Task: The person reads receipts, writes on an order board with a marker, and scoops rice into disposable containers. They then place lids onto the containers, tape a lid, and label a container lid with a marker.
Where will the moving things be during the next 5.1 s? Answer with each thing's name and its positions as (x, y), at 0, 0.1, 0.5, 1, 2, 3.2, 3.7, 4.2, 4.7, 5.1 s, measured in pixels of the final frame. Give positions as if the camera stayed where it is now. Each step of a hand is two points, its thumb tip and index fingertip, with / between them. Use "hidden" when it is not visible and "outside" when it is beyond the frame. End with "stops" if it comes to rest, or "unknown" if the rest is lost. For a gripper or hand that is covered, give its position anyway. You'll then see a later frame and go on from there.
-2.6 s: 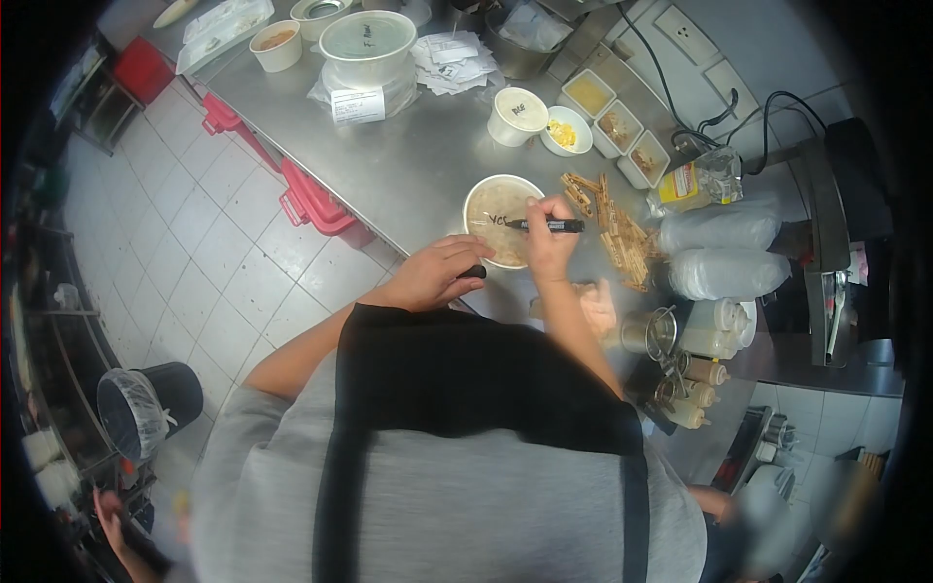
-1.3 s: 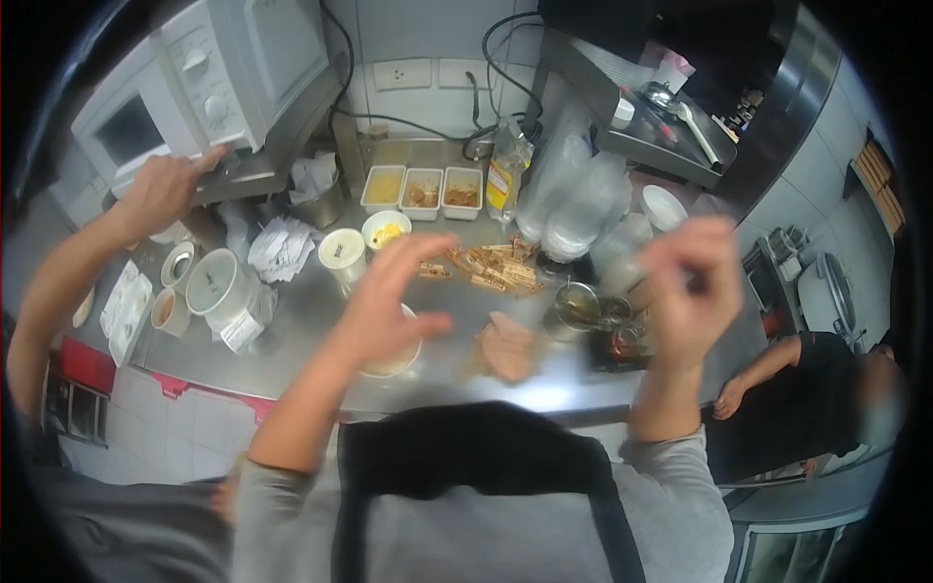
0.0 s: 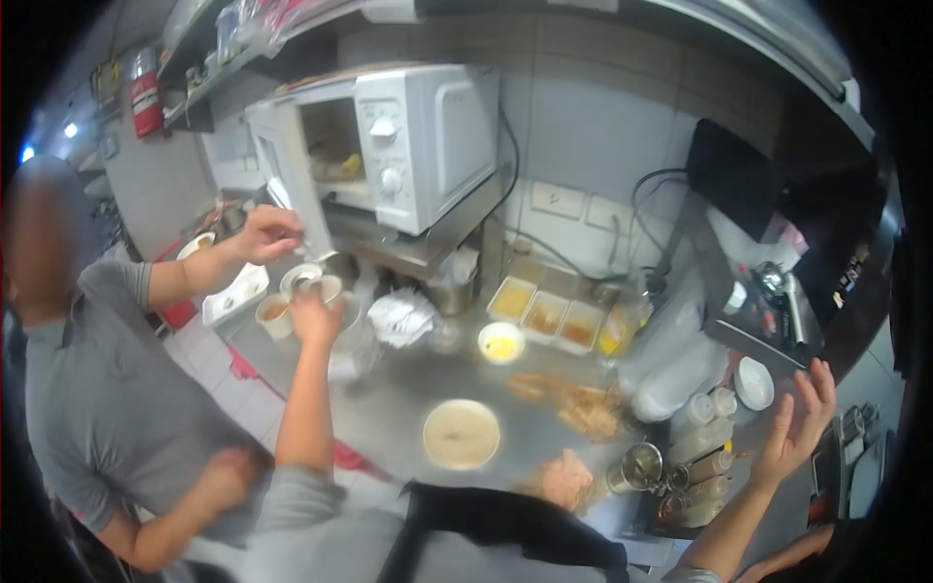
white paper receipt: hidden outside outside (567, 9) stops
left hand: (342, 302)/(316, 280) (341, 305)/(313, 281) (362, 383)/(338, 354) (389, 432)/(378, 408) (389, 433)/(381, 416) (389, 433)/(381, 417) (389, 433)/(381, 417) (389, 433)/(380, 417) (389, 433)/(380, 417) (390, 432)/(378, 405)
right hand: (791, 397)/(801, 375) (790, 404)/(802, 380) (710, 267)/(712, 227) (588, 19)/outside (603, 38)/outside (608, 44)/outside (609, 44)/outside (609, 45)/outside (612, 45)/outside (587, 65)/outside

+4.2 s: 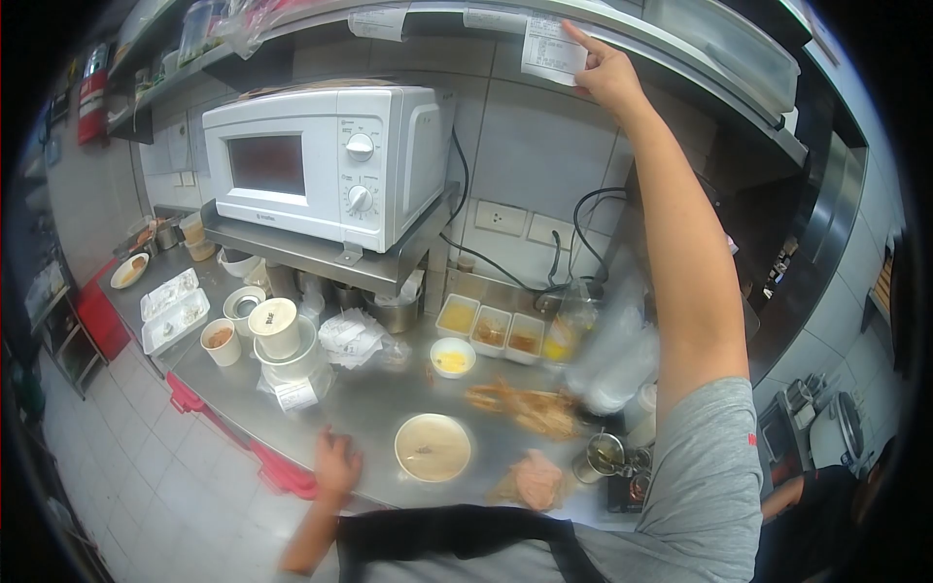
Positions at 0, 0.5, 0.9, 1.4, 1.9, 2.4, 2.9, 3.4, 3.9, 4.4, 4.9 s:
left hand: (359, 455)/(348, 440) (359, 455)/(348, 440) (360, 454)/(345, 428) (362, 461)/(352, 433) (361, 458)/(353, 434) (361, 460)/(351, 437) (359, 460)/(351, 438) (359, 459)/(352, 439) (381, 455)/(364, 414) (430, 487)/(377, 461) (376, 449)/(359, 427)
right hand: (581, 84)/(565, 27) (584, 84)/(565, 29) (567, 102)/(576, 34) (545, 473)/(519, 423) (565, 60)/(574, 27) (577, 66)/(570, 26) (583, 71)/(568, 25) (578, 73)/(591, 33) (791, 472)/(819, 448) (781, 430)/(789, 412) (772, 394)/(783, 376)

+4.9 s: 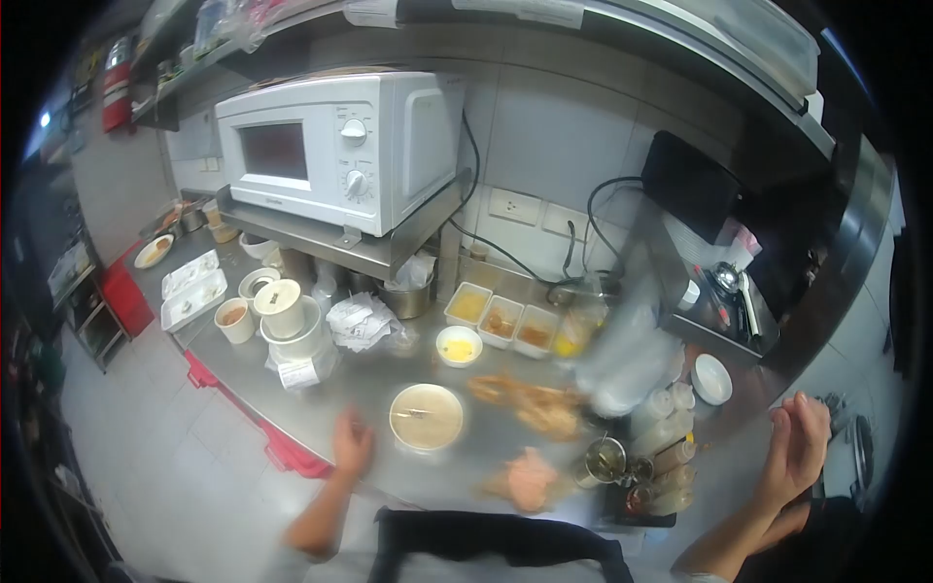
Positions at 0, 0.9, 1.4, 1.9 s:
left hand: (370, 432)/(355, 409) (746, 538)/(733, 525) (762, 504)/(733, 505) (366, 420)/(358, 411)
right hand: (781, 417)/(796, 398) (797, 497)/(805, 483) (785, 454)/(790, 437) (524, 432)/(505, 402)

